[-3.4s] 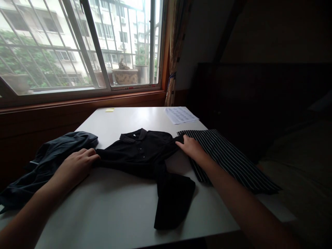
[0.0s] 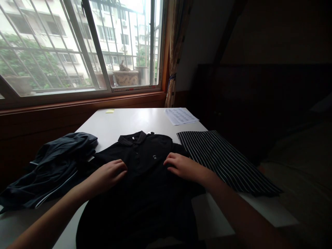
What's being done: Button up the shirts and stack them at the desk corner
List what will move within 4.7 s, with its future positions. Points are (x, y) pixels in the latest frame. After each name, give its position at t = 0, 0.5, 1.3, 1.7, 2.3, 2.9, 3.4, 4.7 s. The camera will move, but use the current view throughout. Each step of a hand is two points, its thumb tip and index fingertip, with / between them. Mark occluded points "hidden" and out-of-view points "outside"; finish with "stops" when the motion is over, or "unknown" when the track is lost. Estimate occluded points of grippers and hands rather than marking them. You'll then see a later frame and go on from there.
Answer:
black polo shirt: (141, 184) (142, 183) (142, 186) (142, 189) (140, 186) (141, 179) (142, 176) (142, 172)
left hand: (126, 173)/(128, 173) (135, 148)/(135, 142) (136, 153)/(136, 146) (136, 158)/(137, 150) (134, 156)/(135, 152) (133, 155)/(136, 151) (139, 145)/(138, 148) (138, 147)/(138, 149)
right hand: (170, 169)/(164, 166) (145, 154)/(143, 146) (152, 163)/(149, 155) (155, 173)/(151, 163) (141, 150)/(138, 146) (141, 148)/(141, 147) (142, 145)/(141, 145) (145, 144)/(145, 142)

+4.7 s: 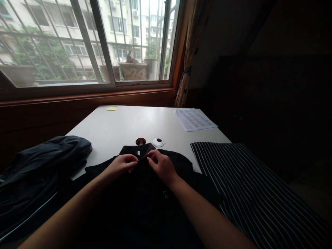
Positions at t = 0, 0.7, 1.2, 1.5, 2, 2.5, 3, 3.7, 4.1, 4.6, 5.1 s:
right hand: (149, 159)/(148, 156) (151, 160)/(143, 152) (150, 162)/(141, 155) stops

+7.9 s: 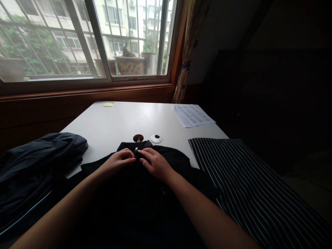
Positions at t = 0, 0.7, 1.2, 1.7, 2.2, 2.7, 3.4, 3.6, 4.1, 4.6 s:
left hand: (137, 160)/(134, 161) (135, 159)/(133, 160) (136, 160)/(133, 159) (135, 161)/(129, 159) (135, 161)/(127, 159) (136, 161)/(125, 159) (136, 161)/(126, 160) (137, 161)/(127, 160) (135, 161)/(128, 160) (135, 158)/(131, 158)
right hand: (142, 161)/(138, 151) (138, 166)/(137, 151) stops

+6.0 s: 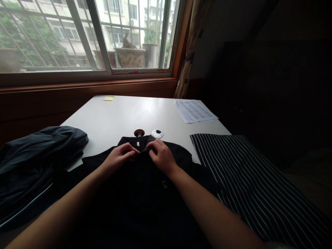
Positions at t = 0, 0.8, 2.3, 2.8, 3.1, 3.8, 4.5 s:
left hand: (137, 152)/(138, 154) (137, 153)/(138, 154) (139, 155)/(139, 158) (139, 156)/(139, 158) (140, 158)/(139, 159) (139, 155)/(139, 157) (141, 163)/(140, 165)
right hand: (152, 151)/(147, 148) (154, 150)/(150, 148) (151, 149)/(147, 145) (144, 158)/(140, 150) (144, 159)/(142, 155) (146, 153)/(143, 151) (157, 141)/(156, 137)

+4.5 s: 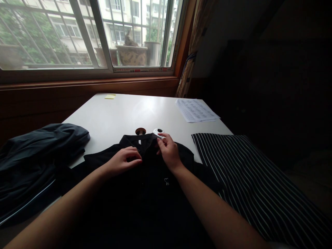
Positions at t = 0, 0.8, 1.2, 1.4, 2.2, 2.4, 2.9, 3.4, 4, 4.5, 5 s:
left hand: (142, 161)/(141, 163) (142, 169)/(141, 168) (141, 169)/(141, 166) (140, 165)/(139, 164) (140, 161)/(139, 162) (141, 161)/(138, 162) (140, 161)/(137, 159) (140, 171)/(141, 160) (138, 169)/(139, 159) (138, 168)/(136, 160) (138, 169)/(133, 162)
right hand: (158, 140)/(157, 136) (158, 142)/(155, 137) (156, 143)/(153, 139) (155, 144)/(152, 140) (144, 168)/(147, 165) (144, 168)/(147, 164) (144, 167)/(147, 165) (144, 164)/(148, 162) (144, 162)/(147, 161) (143, 170)/(148, 167) (142, 170)/(147, 169)

